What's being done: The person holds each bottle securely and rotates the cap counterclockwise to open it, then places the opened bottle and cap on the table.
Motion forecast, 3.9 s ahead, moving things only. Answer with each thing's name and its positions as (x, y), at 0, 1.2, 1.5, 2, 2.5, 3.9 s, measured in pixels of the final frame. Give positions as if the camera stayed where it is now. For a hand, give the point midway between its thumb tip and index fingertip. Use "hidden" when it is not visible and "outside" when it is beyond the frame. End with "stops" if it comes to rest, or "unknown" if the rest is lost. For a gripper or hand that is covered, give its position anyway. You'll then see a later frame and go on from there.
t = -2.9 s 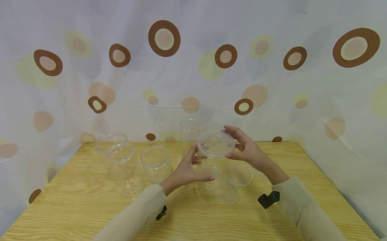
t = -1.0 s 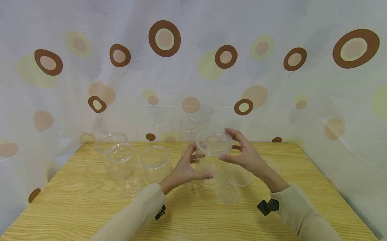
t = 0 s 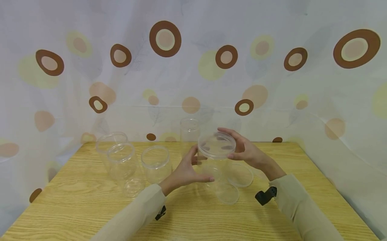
wide clear plastic jar: (213, 168) (212, 167) (211, 168) (212, 169) (212, 169) (197, 170)
large clear round screw lid: (216, 145) (215, 142) (215, 143) (215, 144) (216, 143) (234, 133)
left hand: (214, 158) (213, 156) (212, 157) (212, 158) (212, 159) (195, 163)
right hand: (225, 141) (225, 142) (224, 142) (224, 142) (225, 139) (243, 132)

